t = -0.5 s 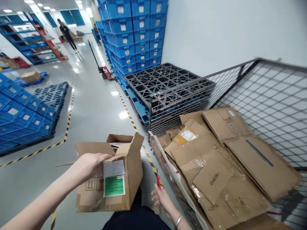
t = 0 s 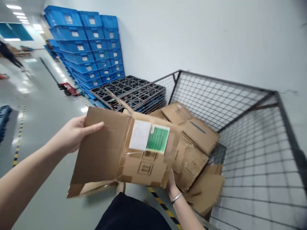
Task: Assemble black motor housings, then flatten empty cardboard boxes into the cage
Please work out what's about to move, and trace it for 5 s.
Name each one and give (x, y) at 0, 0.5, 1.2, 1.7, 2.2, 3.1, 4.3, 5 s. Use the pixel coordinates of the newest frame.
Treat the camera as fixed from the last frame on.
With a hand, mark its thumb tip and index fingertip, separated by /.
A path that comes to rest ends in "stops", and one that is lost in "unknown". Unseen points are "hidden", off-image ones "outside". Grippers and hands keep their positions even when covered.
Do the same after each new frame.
red utility knife: (169, 169) (227, 171) (184, 142) (188, 146) (185, 146) (181, 145) (180, 155) (174, 164)
cardboard box with green and white label: (134, 150) (182, 137) (164, 131) (166, 131) (166, 132) (166, 133) (166, 137) (165, 135)
left hand: (103, 124)/(104, 120) (164, 110)/(165, 109) (164, 117)/(162, 111) (175, 140)/(179, 133) (177, 139)/(178, 136) (176, 141)/(183, 137) (178, 147)/(181, 151) (178, 150)/(176, 147)

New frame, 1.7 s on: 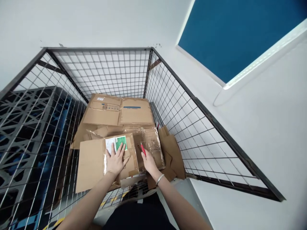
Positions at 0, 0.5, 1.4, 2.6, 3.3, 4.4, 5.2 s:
red utility knife: (143, 149) (141, 153) (138, 154) (144, 164) (148, 183) (160, 148) (112, 151)
cardboard box with green and white label: (111, 161) (112, 164) (114, 165) (119, 166) (115, 167) (130, 149) (132, 148)
left hand: (129, 158)/(125, 146) (129, 155)/(127, 148) (130, 155)/(132, 144) (136, 158)/(142, 157) (139, 161)/(135, 158) (109, 152)/(105, 156) (111, 154)/(108, 156)
right hand: (142, 153)/(141, 151) (145, 157)/(142, 159) (142, 163)/(139, 154) (147, 173)/(144, 164) (154, 199)/(149, 183) (157, 148)/(157, 149) (121, 149)/(112, 149)

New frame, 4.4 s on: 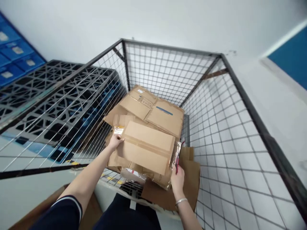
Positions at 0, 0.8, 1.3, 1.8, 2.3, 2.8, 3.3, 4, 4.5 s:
red utility knife: (177, 166) (130, 139) (159, 151) (210, 185) (158, 144) (141, 151) (142, 150) (155, 192) (165, 186)
cardboard box with green and white label: (145, 147) (147, 148) (147, 149) (145, 150) (148, 151) (138, 165) (138, 167) stops
left hand: (127, 138)/(123, 140) (128, 141)/(125, 141) (128, 140)/(126, 141) (127, 146)/(125, 147) (132, 142)/(128, 142) (139, 175)/(139, 170) (132, 188)/(130, 192) (139, 169)/(146, 164) (136, 167)/(143, 162)
right hand: (173, 165)/(172, 165) (138, 142)/(131, 138) (164, 155)/(157, 150) (210, 187)/(203, 185) (160, 149)/(159, 150) (143, 153)/(143, 154) (142, 153)/(142, 154) (158, 195)/(155, 194) (167, 190)/(166, 188)

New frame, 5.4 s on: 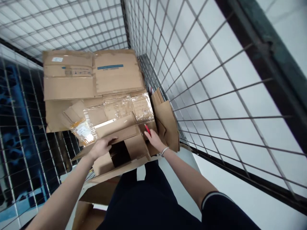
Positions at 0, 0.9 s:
red utility knife: (147, 130) (115, 160)
cardboard box with green and white label: (119, 150) (112, 157)
left hand: (109, 146)/(118, 139) (89, 173)/(83, 165)
right hand: (146, 132)/(146, 134) (121, 159)/(122, 158)

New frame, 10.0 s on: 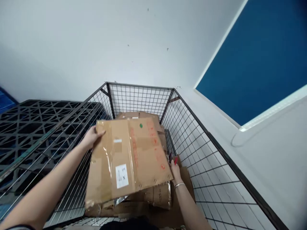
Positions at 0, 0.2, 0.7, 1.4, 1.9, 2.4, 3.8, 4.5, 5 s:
red utility knife: (175, 162) (181, 151) (154, 167) (148, 146) (153, 188) (157, 221) (168, 170) (114, 153) (122, 156)
large taped cardboard box with red print: (127, 160) (124, 169) (114, 173) (117, 174) (114, 171) (118, 167) (138, 165) (138, 164) (139, 167)
left hand: (107, 132)/(103, 128) (105, 145)/(101, 141) (138, 145)/(138, 136) (139, 150)/(139, 141) (140, 150)/(141, 142) (152, 173)/(153, 169) (110, 154)/(110, 157) (111, 158)/(111, 161) (111, 158)/(111, 161)
right hand: (172, 157)/(171, 162) (175, 152)/(172, 154) (153, 170)/(151, 166) (149, 151)/(148, 146) (156, 195)/(151, 191) outside/(157, 226) (169, 176)/(168, 177) (121, 154)/(116, 151) (129, 157)/(125, 155)

